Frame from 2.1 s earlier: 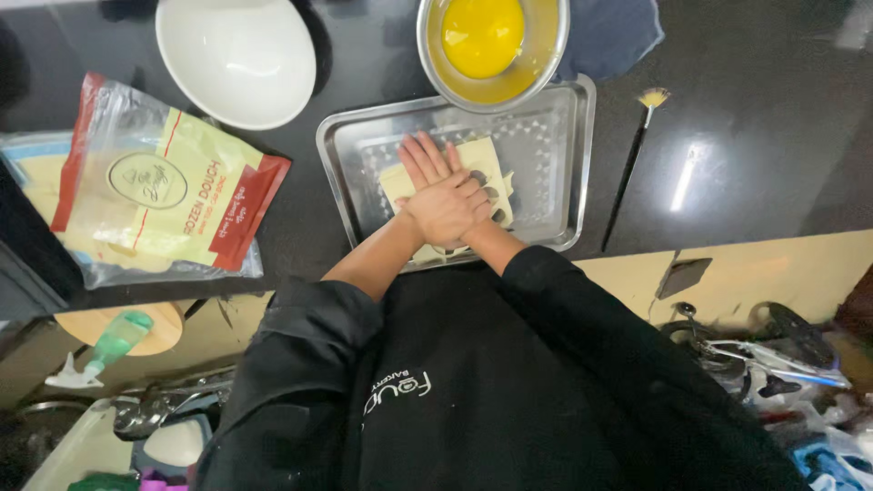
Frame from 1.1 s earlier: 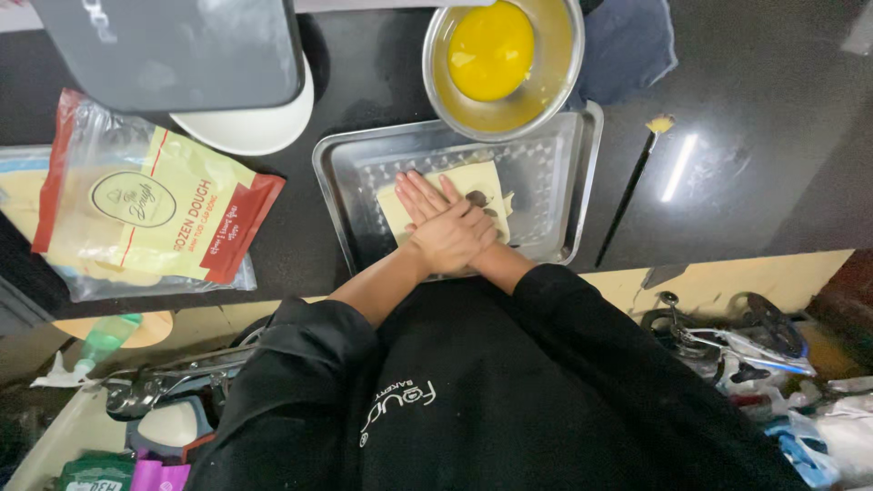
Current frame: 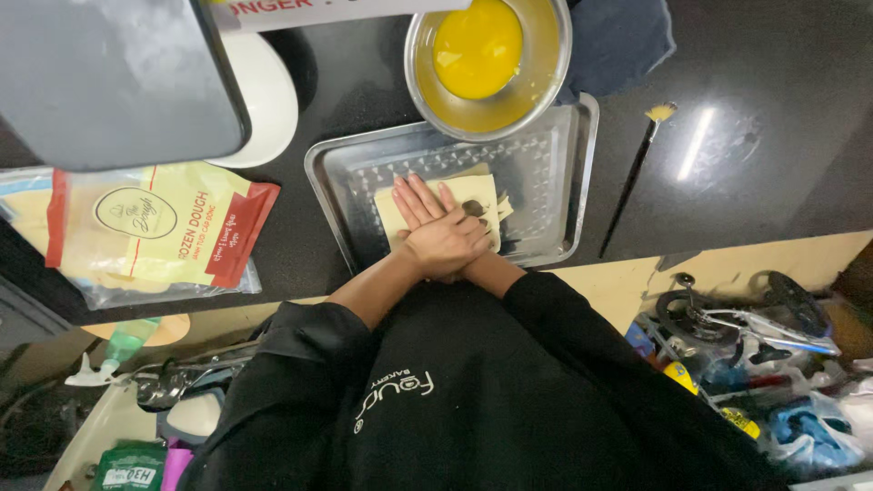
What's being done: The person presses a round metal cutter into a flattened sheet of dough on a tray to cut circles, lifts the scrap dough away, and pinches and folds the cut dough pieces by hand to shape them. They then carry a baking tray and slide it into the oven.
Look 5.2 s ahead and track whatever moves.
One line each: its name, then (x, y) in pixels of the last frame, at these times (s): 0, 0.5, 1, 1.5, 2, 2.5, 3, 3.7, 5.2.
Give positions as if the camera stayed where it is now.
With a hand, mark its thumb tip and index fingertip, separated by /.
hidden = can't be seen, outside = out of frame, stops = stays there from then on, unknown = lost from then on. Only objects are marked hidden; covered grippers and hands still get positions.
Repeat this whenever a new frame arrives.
dough sheet with holes: (439, 218) (440, 211) (443, 217) (442, 212) (441, 214) (439, 219) (442, 225) (438, 226) (460, 192)
steel tray: (454, 191) (454, 191) (454, 191) (454, 191) (454, 191) (454, 191) (454, 191) (454, 191) (482, 180)
left hand: (471, 251)/(475, 241) (465, 264)/(474, 232) (467, 262)/(474, 234) (470, 261)/(471, 234) (464, 251)/(470, 234) (462, 263)/(468, 237) (460, 259)/(467, 245) (449, 267)/(461, 249) (426, 223)/(428, 185)

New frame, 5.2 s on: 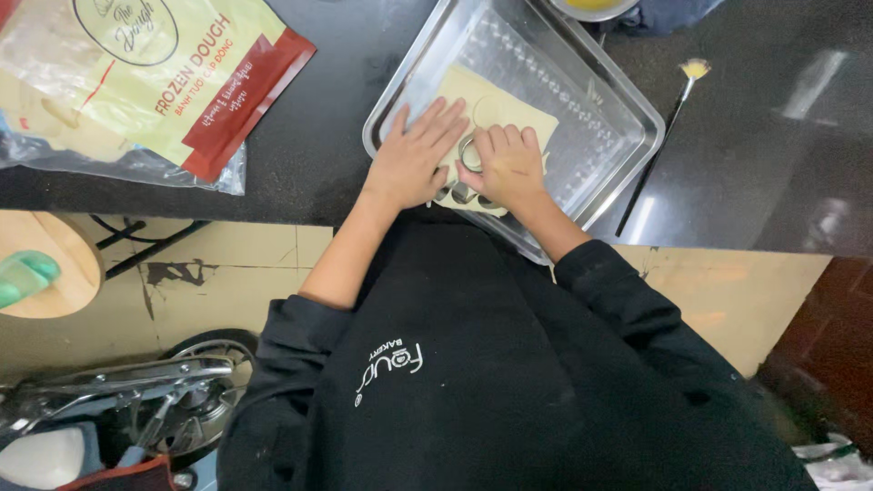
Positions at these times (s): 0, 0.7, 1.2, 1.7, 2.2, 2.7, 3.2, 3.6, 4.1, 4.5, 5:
steel tray: (516, 125) (516, 116) (517, 108) stops
left hand: (445, 172)/(461, 121) (461, 163)/(468, 107) (454, 167)/(458, 114) (459, 169)/(464, 117) (462, 171)/(466, 118) (460, 170)/(464, 117) (462, 171)/(466, 119) (460, 169)/(465, 117) (461, 167)/(466, 117) (454, 168)/(446, 109) (450, 164)/(436, 109)
right hand: (459, 164)/(476, 136) (466, 150)/(484, 131) (476, 165)/(474, 141) (465, 150)/(483, 132) (477, 162)/(485, 142) (474, 176)/(482, 134) (477, 161)/(486, 140) (467, 174)/(479, 130) (473, 156)/(485, 143) (459, 169)/(486, 129) (467, 160)/(476, 140)

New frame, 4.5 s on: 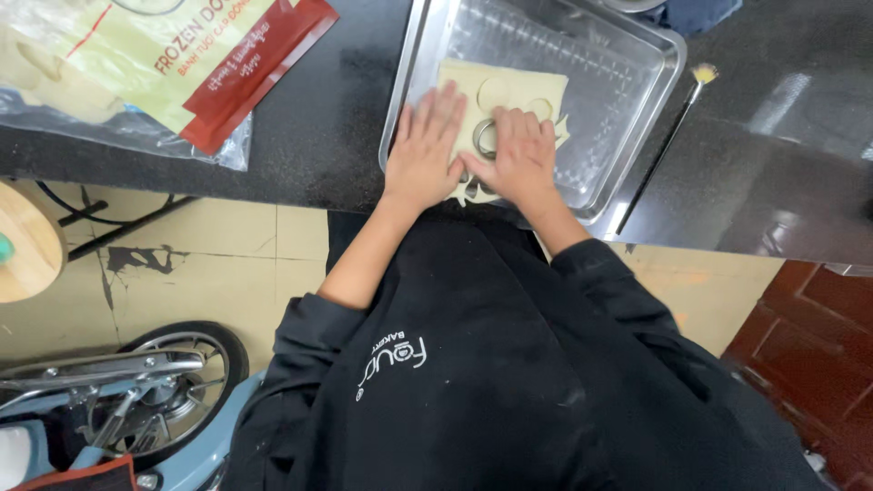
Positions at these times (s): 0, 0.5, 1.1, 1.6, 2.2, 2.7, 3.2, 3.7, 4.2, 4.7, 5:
round metal cutter: (490, 138) (486, 142) (526, 143) (610, 120) stops
dough sheet with holes: (498, 130) (493, 133) (489, 145) (495, 140) (499, 134) (496, 132) (494, 133) (493, 131) (495, 131) (502, 120) (495, 123)
cut dough circle: hidden hidden (485, 143) (485, 143) (503, 139) (515, 133) (524, 127) (529, 133) (536, 130) (488, 140) (495, 134)
left hand: (461, 156)/(458, 93) (456, 151)/(448, 92) (462, 127)/(446, 98) (469, 123)/(464, 94) (485, 129)/(482, 110) (475, 114)/(474, 102) (472, 115)/(470, 107) (472, 112)/(473, 102) (470, 113)/(466, 104) (502, 128)/(485, 141) (503, 140)/(493, 134)
right hand: (466, 156)/(498, 117) (473, 149)/(485, 128) (522, 141)/(524, 122) (582, 133)/(626, 106) (505, 150)/(506, 137) (521, 141)/(522, 136) (531, 129)/(531, 126) (547, 123)/(542, 120) (559, 124)/(554, 120) (505, 164)/(511, 152) (515, 125)/(522, 118)

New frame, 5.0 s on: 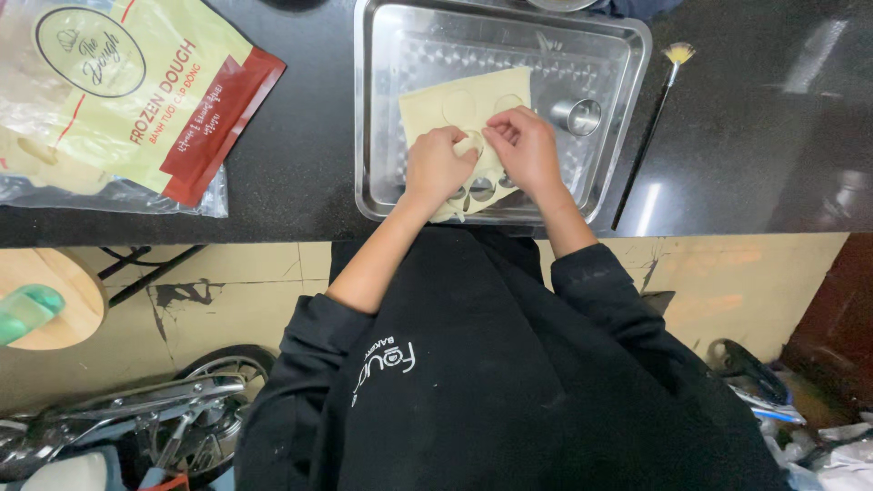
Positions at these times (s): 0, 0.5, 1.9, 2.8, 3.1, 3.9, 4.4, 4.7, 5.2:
cut dough circle: (468, 145) (458, 148) (455, 162) (459, 170) (455, 156) (577, 72) stops
left hand: (476, 149)/(466, 144) (469, 142)/(463, 138) (465, 157)/(461, 157) (455, 164)/(457, 155) (441, 144)/(451, 129) (445, 114)/(442, 101) (444, 117)/(457, 112) (436, 120)/(444, 113) (458, 116)/(457, 112)
right hand: (485, 133)/(492, 125) (469, 136)/(495, 134) (469, 132)/(493, 135) (478, 153)/(470, 155) (458, 166)/(456, 148) (499, 116)/(498, 84) (474, 130)/(490, 98) (490, 117)/(490, 102) (465, 133)/(471, 108)

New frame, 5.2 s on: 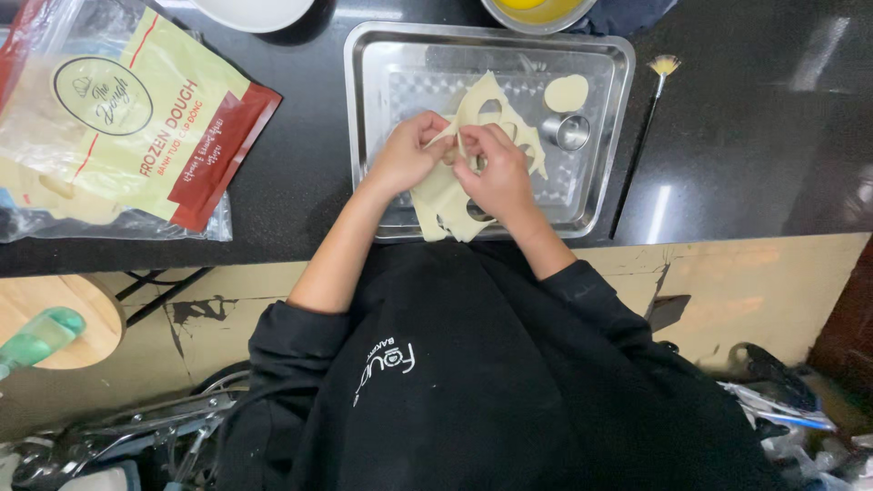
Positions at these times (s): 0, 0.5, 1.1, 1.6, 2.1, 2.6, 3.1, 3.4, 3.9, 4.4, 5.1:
round metal cutter: (570, 132) (570, 132) (570, 132) (570, 132) (570, 132) (582, 126) (442, 147) (406, 147) (398, 146) stops
dough sheet with holes: (461, 164) (465, 157) (454, 165) (460, 146) (428, 150) (434, 154) (410, 136) (398, 125) (401, 121) (403, 119) (403, 103)
second dough sheet with holes: hidden hidden hidden (463, 198) (488, 180) (494, 160) stops
cut dough circle: (462, 142) (519, 138) (591, 59) stops
left hand: (450, 138)/(450, 134) (447, 134)/(446, 132) (487, 201)/(474, 189) (461, 159)/(458, 151) (431, 155)/(440, 145) (411, 194)/(421, 136) (411, 166)/(394, 119) (410, 176)/(380, 116) (410, 176)/(383, 115) (418, 176)/(384, 114) (426, 172)/(398, 113)
right hand: (457, 155)/(461, 131) (529, 135)/(535, 126) (474, 152)/(472, 120) (479, 144)/(483, 103) (494, 208)/(489, 163) (566, 142)/(599, 109) (442, 164)/(445, 118) (415, 168)/(409, 124) (404, 166)/(402, 121) (408, 164)/(410, 112) (390, 92)/(394, 57)

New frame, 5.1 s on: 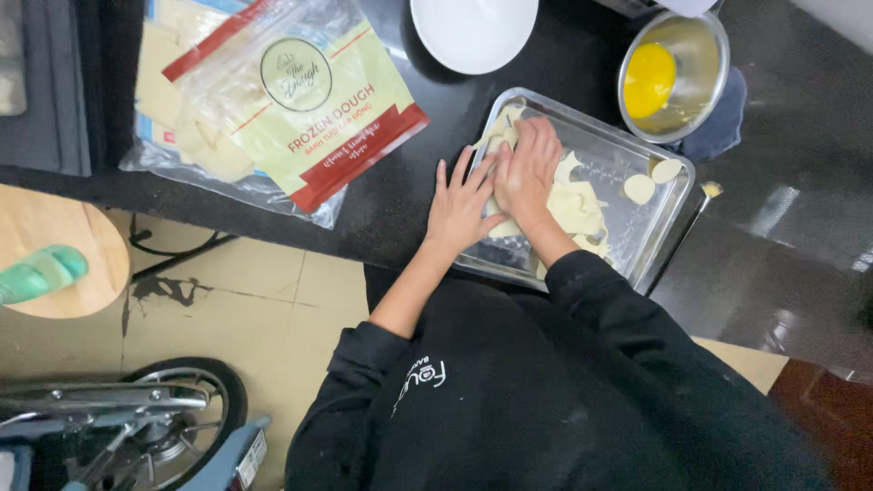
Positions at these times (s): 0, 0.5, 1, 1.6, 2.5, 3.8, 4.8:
round metal cutter: (512, 195) (506, 196) (509, 195) (512, 194) hidden (558, 196) (538, 197)
dough sheet with holes: (502, 157) (508, 165) (511, 167) (510, 168) (511, 170) (510, 180) (506, 178)
left hand: (503, 220)/(498, 164) (508, 216)/(505, 153) (510, 218)/(505, 150) (508, 222)/(507, 153) (510, 225)/(506, 164) (497, 237)/(512, 186) (487, 231)/(485, 187)
right hand: (501, 146)/(515, 120) (502, 193)/(516, 178) (507, 197)/(517, 177) (505, 199)/(518, 176) (511, 159)/(525, 119) (544, 216)/(572, 188) (524, 218)/(537, 182)

